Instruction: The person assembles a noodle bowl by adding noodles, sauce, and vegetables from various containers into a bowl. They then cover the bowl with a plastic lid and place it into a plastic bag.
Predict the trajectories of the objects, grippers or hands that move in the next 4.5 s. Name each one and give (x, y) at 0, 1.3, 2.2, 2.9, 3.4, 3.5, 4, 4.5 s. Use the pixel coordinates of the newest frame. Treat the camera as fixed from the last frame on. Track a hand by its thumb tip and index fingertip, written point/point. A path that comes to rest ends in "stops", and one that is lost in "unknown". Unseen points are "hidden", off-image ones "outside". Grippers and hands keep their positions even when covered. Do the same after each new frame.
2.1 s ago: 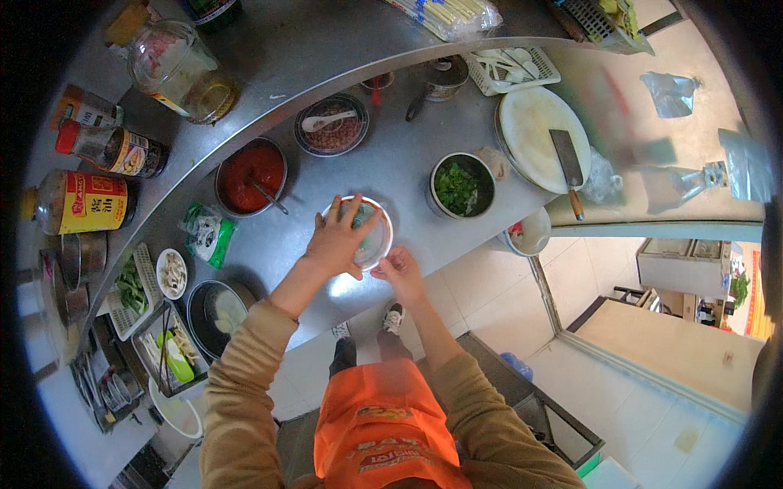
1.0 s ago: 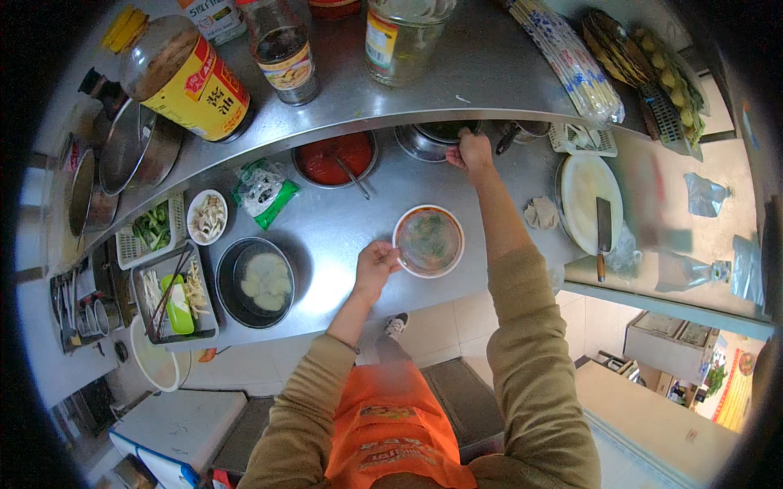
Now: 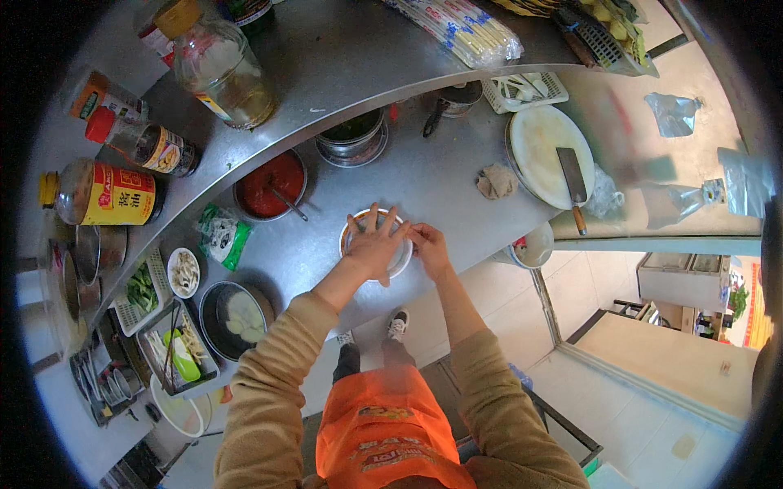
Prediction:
takeout noodle bowl with clear lid: (376, 243) (369, 243) (366, 248) (363, 255) (364, 256) (364, 255) (376, 255) (390, 250)
left hand: (381, 286)/(407, 224) (368, 208)/(370, 212) (345, 224)/(350, 228) (344, 246)/(347, 244) (351, 259)/(347, 250) (354, 263)/(349, 253) (360, 278)/(410, 242) (360, 278)/(409, 237)
right hand: (408, 230)/(405, 230) (380, 210)/(381, 214) (382, 210)/(384, 212) (396, 275)/(400, 274) (374, 277)/(382, 270) (373, 277)/(381, 271) (389, 281)/(398, 269) (398, 261)/(405, 243)

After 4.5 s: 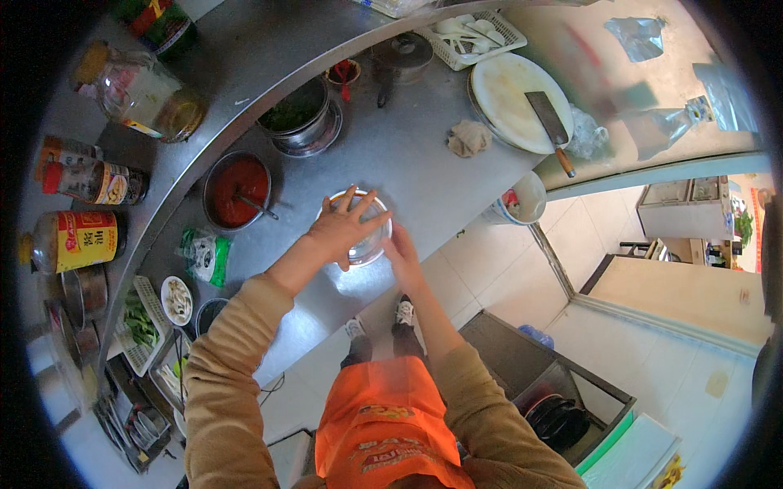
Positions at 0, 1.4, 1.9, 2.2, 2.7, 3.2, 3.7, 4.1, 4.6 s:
takeout noodle bowl with clear lid: (357, 227) (348, 226) (337, 226) (327, 233) (344, 218) stops
clear plastic bag: hidden hidden (730, 102) (726, 109) (738, 204) (704, 233) (707, 221) (665, 192) (593, 131)
left hand: (344, 266)/(386, 213) (361, 246)/(327, 186) (338, 262)/(317, 195) (338, 255)/(313, 200) (645, 171)/(634, 165) (650, 190)/(650, 196) (674, 215)/(668, 213) (585, 159)/(570, 167) (507, 121)/(510, 105)
right hand: (379, 240)/(385, 221) (563, 206)/(564, 200) (703, 109)/(709, 96) (700, 123)/(707, 107) (720, 206)/(711, 201) (715, 237)/(706, 234) (688, 221)/(681, 220) (683, 193)/(681, 198) (607, 102)/(604, 97)

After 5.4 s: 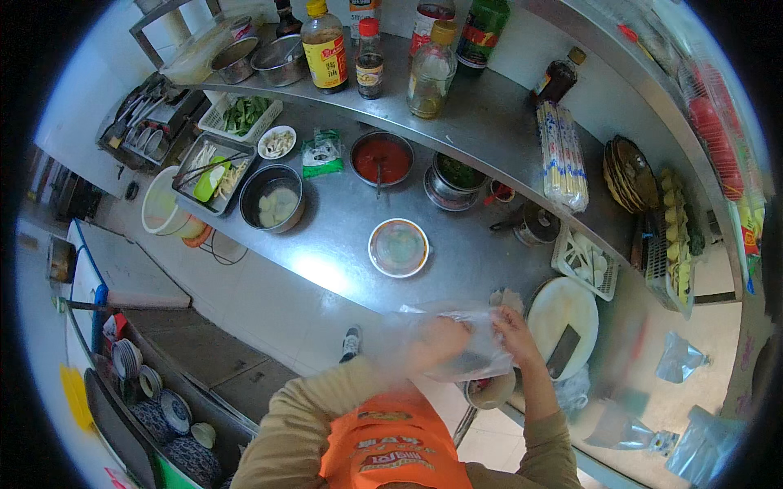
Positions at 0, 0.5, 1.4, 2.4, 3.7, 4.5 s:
clear plastic bag: (447, 342) (469, 310) (440, 304) (441, 303) (478, 311) (478, 311)
left hand: (454, 343)/(454, 336) (439, 339)/(441, 324) (417, 314)/(430, 287) (427, 291)/(440, 272) (369, 245)/(370, 247) (381, 274)/(369, 252)
right hand: (493, 325)/(495, 317) (462, 318)/(465, 307) (463, 308)/(491, 281) (481, 296)/(481, 286) (420, 278)/(413, 280) (394, 281)/(406, 279)

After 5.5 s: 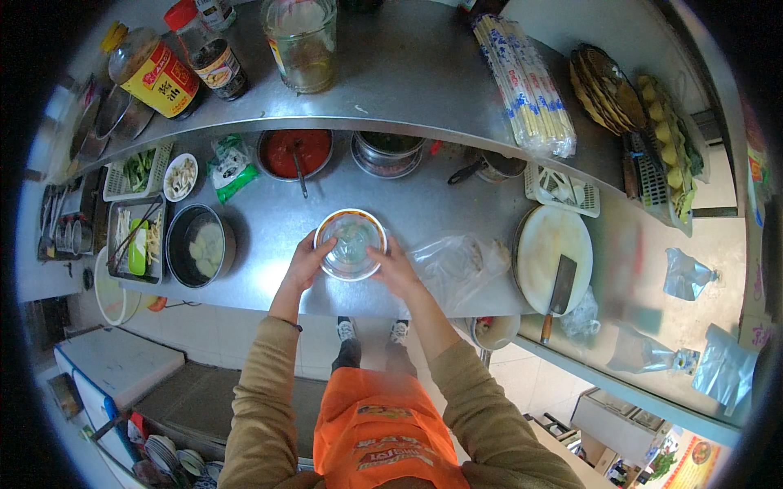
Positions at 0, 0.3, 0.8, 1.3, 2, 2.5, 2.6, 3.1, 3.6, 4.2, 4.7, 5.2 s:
takeout noodle bowl with clear lid: (350, 244) (356, 246) (449, 273) (442, 281) (442, 280) (444, 280) (449, 283) (460, 290) (453, 292) (452, 283) (448, 277) (448, 277)
clear plastic bag: (458, 268) (458, 268) (458, 268) (458, 268) (427, 263) (427, 287) (429, 288) (441, 287) (444, 301) (442, 279) (457, 267) (456, 261)
left hand: (334, 239)/(330, 228) (340, 241)/(338, 235) (430, 270)/(424, 262) (432, 280)/(424, 272) (390, 284)/(391, 284) (393, 301)/(395, 308) (397, 303)/(403, 311) (429, 279)/(436, 287) (429, 318)/(432, 323) (439, 271)/(442, 278) (444, 275)/(445, 277) (440, 277)/(443, 279)
right hand: (368, 247)/(378, 238) (375, 248)/(379, 236) (471, 277)/(468, 261) (460, 282)/(457, 270) (484, 275)/(485, 277) (488, 290)/(483, 299) (495, 287)/(489, 297) (506, 288)/(504, 297) (510, 314)/(507, 319) (510, 283)/(508, 287) (538, 139)/(532, 144) (527, 142)/(523, 148)

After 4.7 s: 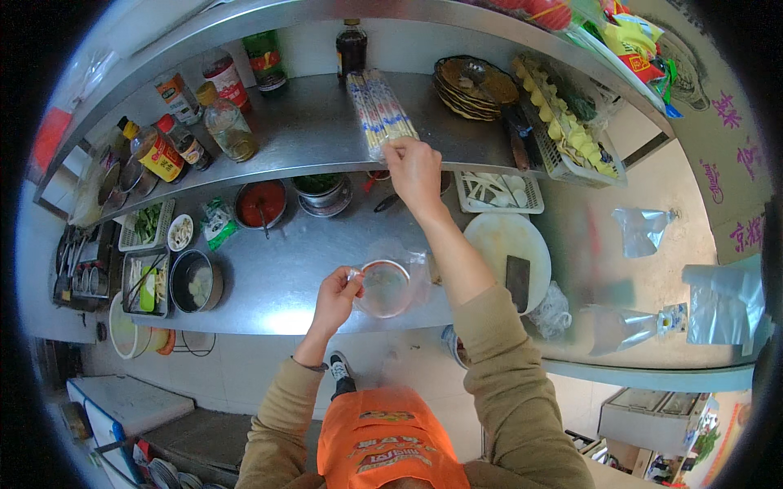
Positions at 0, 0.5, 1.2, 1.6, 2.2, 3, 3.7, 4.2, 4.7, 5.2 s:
clear plastic bag: (398, 281) (344, 286) (332, 292) (368, 294) (337, 266) (329, 280) (399, 262) (413, 261) (419, 286) (407, 285)
wrapped pair of disposable chopsticks: hidden hidden (391, 167) (421, 188) (335, 288) hidden hidden hidden hidden hidden
left hand: (359, 276)/(363, 279) (359, 279)/(363, 281) (359, 280)/(364, 280) (353, 271)/(358, 277) (329, 254)/(338, 246) (364, 269)/(367, 254) (354, 293)/(348, 274) (349, 266)/(356, 268) (391, 280)/(392, 278) (387, 277)/(388, 277)
right hand: (387, 149)/(391, 155) (390, 155)/(391, 161) (397, 183)/(405, 179) (449, 222)/(451, 217) (351, 329)/(344, 317) (386, 248)/(390, 260) (445, 289)/(448, 286) (423, 286)/(424, 286) (392, 282)/(389, 276) (393, 280)/(397, 279)

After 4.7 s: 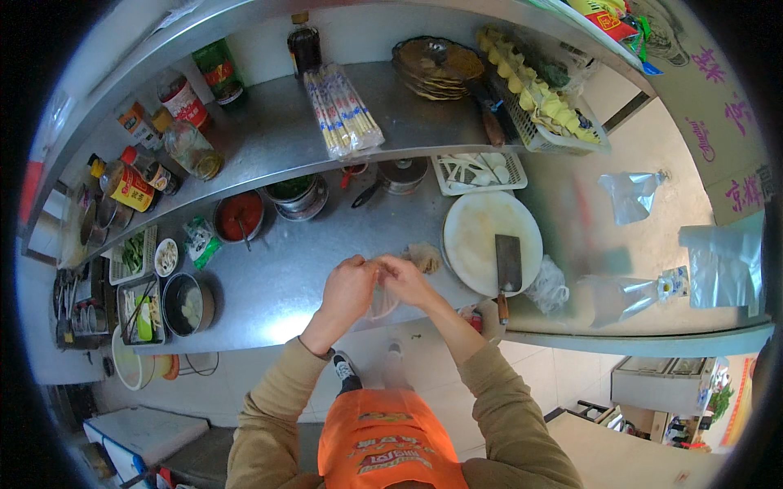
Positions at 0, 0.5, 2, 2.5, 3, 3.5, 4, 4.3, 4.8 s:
takeout noodle bowl with clear lid: (379, 301) (379, 301) (379, 301) (379, 301) (379, 301) (379, 301) (379, 301) (379, 301) (340, 295)
clear plastic bag: (379, 295) (376, 288) (374, 287) (375, 292) (382, 289) (381, 278) (383, 286) (382, 288) (346, 293)
left hand: (375, 278)/(375, 274) (371, 274)/(373, 274) (342, 271)/(342, 266) (334, 270)/(330, 260) (335, 271)/(332, 262) (385, 280)/(376, 259) (360, 296)/(359, 294) (349, 300)/(349, 301) (361, 345)/(361, 308)
right hand: (377, 278)/(373, 273) (378, 276)/(383, 275) (420, 289)/(414, 292) (425, 290)/(430, 298) (436, 287)/(434, 292) (381, 284)/(375, 254) (399, 279)/(399, 283) (420, 266)/(415, 268) (362, 267)/(361, 259)

